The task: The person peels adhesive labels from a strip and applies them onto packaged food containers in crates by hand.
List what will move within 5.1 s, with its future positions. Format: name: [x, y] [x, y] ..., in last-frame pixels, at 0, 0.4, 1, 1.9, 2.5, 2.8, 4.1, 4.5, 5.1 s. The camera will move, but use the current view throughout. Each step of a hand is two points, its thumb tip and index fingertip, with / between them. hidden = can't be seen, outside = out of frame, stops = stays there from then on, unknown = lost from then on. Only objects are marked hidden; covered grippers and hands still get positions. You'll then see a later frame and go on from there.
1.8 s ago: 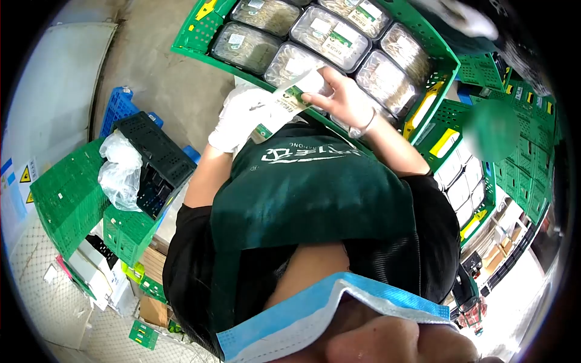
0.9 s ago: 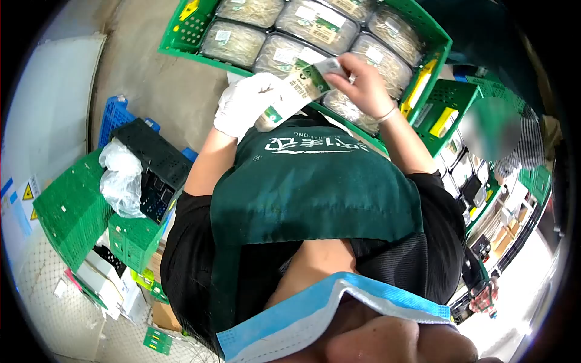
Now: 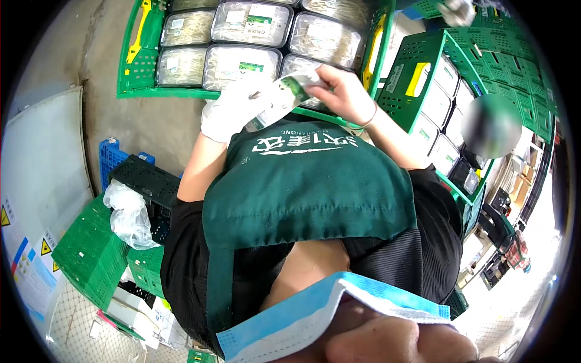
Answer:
long strip of adhesive labels: [275, 104] [264, 96] [276, 98] [177, 120] [138, 126] [144, 108] [147, 86] [170, 79] [193, 70]
green and white label: [298, 86] [329, 85] hidden hidden hidden hidden hidden hidden hidden
green and white label: hidden hidden hidden hidden hidden hidden [190, 27] [187, 69] [187, 69]
green and white label: hidden hidden hidden hidden hidden hidden hidden [181, 47] outside
left hand: [269, 96]/[274, 91] [256, 101]/[255, 90] [279, 84]/[276, 78] [174, 118]/[172, 106] [140, 131]/[138, 120] [143, 110]/[145, 108] [139, 102]/[142, 98] [162, 78]/[165, 72] [183, 80]/[185, 76]
right hand: [309, 92]/[312, 79] [353, 33]/[354, 21] [294, 82]/[294, 73] [175, 104]/[173, 97] [136, 99]/[138, 91] [143, 80]/[142, 71] [188, 17]/[188, 6] [183, 48]/[183, 43] outside

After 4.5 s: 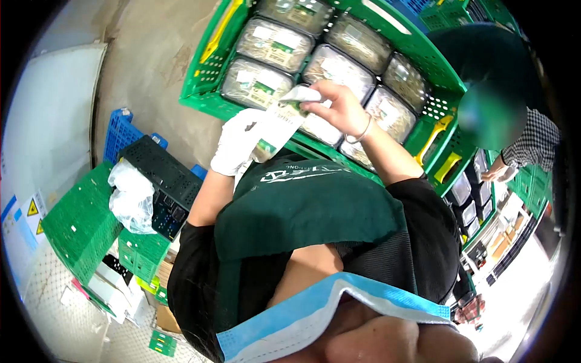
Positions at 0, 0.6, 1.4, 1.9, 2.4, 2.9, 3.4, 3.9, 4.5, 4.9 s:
long strip of adhesive labels: [277, 130] [302, 129] [274, 179] [280, 220] [281, 237] [287, 193] [301, 202] [286, 187] [326, 189] [307, 185]
green and white label: [298, 98] [369, 47] hidden hidden hidden [372, 84] [372, 84] [372, 84] hidden hidden
green and white label: hidden hidden hidden hidden hidden hidden [306, 197] [320, 126] [328, 125] [328, 125]
green and white label: hidden hidden hidden hidden hidden hidden hidden hidden [420, 130] [377, 151]
left hand: [265, 122]/[268, 113] [291, 138]/[289, 129] [277, 187]/[276, 173] [271, 233]/[261, 219] [280, 230]/[264, 210] [295, 199]/[276, 171] [301, 188]/[303, 179] [280, 191]/[279, 177] [309, 191]/[314, 182] [297, 186]/[296, 174]
right hand: [306, 107]/[302, 95] [364, 55]/[381, 39] [354, 84]/[364, 68] [282, 198]/[276, 192] [290, 225]/[288, 221] [307, 191]/[306, 182] [312, 196]/[314, 186] [333, 124]/[340, 106] [421, 133]/[426, 123] [385, 143]/[389, 138]

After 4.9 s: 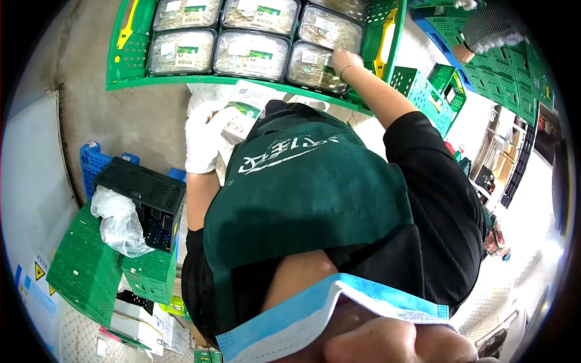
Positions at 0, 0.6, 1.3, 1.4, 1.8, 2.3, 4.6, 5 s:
long strip of adhesive labels: [243, 111] [282, 93] [255, 100] [267, 98] [205, 99] [183, 162] [374, 360] [399, 291]
green and white label: [332, 73] [340, 64] [340, 64] [340, 64] [340, 64] hidden hidden hidden
green and white label: hidden hidden [268, 75] [275, 83] [343, 1] hidden hidden hidden
left hand: [230, 114]/[227, 103] [256, 102]/[258, 98] [255, 88]/[255, 74] [254, 87]/[255, 83] [197, 121]/[197, 116] [195, 182]/[189, 174] [142, 334]/[139, 332] [143, 294]/[148, 291]
right hand: [337, 60]/[340, 55] [358, 19]/[358, 16] [277, 84]/[271, 71] [284, 72]/[280, 60] outside outside [529, 253]/[535, 251] [513, 248]/[518, 242]

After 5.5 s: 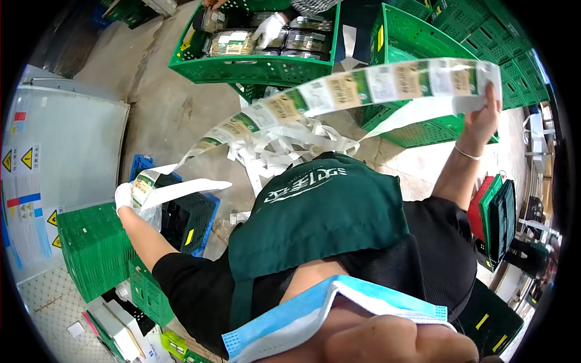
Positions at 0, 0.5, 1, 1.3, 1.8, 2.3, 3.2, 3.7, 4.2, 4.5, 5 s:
long strip of adhesive labels: [286, 106] [269, 113] [263, 103] [265, 103] [285, 99] [285, 127] [266, 141] [259, 143] [293, 93] [312, 104] [291, 116]
left hand: [130, 185]/[132, 189] [114, 196]/[117, 200] [108, 199]/[111, 201] [106, 202]/[110, 203] [103, 201]/[105, 200] [113, 204]/[117, 206] [123, 207]/[129, 208] [125, 210]/[131, 207] [125, 175]/[133, 173] [133, 179]/[142, 173] [141, 148]/[155, 150]
right hand: [491, 88]/[488, 78] [470, 82]/[468, 76] [462, 78]/[460, 72] [457, 78]/[456, 73] [457, 80]/[456, 75] [408, 82]/[406, 79] [383, 73]/[381, 73] [384, 63]/[384, 64] [490, 58]/[487, 54] [502, 75]/[500, 73] [520, 96]/[517, 91]

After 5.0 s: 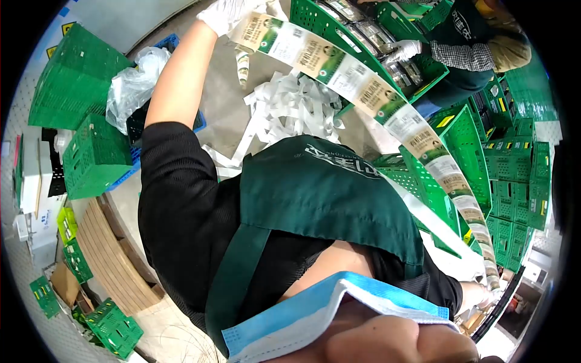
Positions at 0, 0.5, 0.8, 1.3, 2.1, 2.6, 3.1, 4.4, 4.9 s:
long strip of adhesive labels: [386, 104] [395, 160] [359, 130] [337, 113] [343, 116] [347, 118] [341, 107] [318, 113] [260, 103]
left hand: outside/[284, 14] [320, 62]/[317, 69] [346, 70]/[347, 80] [349, 77]/[354, 81] [338, 127]/[339, 120] [287, 136]/[287, 125] [337, 111]/[337, 91] [159, 99]/[166, 98] [164, 70]/[160, 63]
right hand: [512, 234]/[511, 231] [500, 214]/[498, 208] [409, 155]/[406, 152] [334, 118]/[338, 119] [366, 102]/[358, 102] [421, 110]/[412, 108] [348, 113]/[349, 127] [474, 149]/[467, 143] [387, 53]/[374, 61]

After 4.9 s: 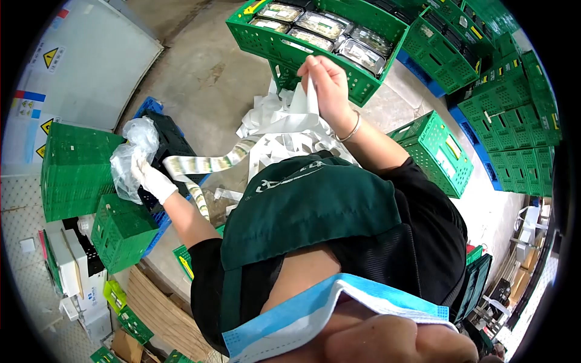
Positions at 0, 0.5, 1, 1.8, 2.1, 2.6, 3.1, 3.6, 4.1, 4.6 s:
long strip of adhesive labels: [222, 162] [265, 113] [204, 58] [178, 59] [180, 59] [181, 62] [192, 47] [233, 29] [249, 19] [250, 16]
left hand: [141, 158]/[136, 152] [283, 129]/[262, 95] [197, 57]/[197, 53] [164, 51]/[164, 53] [168, 50]/[167, 53] [167, 52]/[167, 55] [181, 37]/[181, 38] [229, 22]/[230, 20] [247, 13]/[249, 11] [245, 11]/[248, 8]
right hand: [310, 59]/[302, 74] [257, 74]/[253, 85] [287, 18]/[289, 15] outside outside/[315, 1] [313, 3]/[324, 5] [339, 32]/[346, 33] [290, 11]/[290, 10] [253, 20]/[256, 17] [257, 14]/[259, 22]

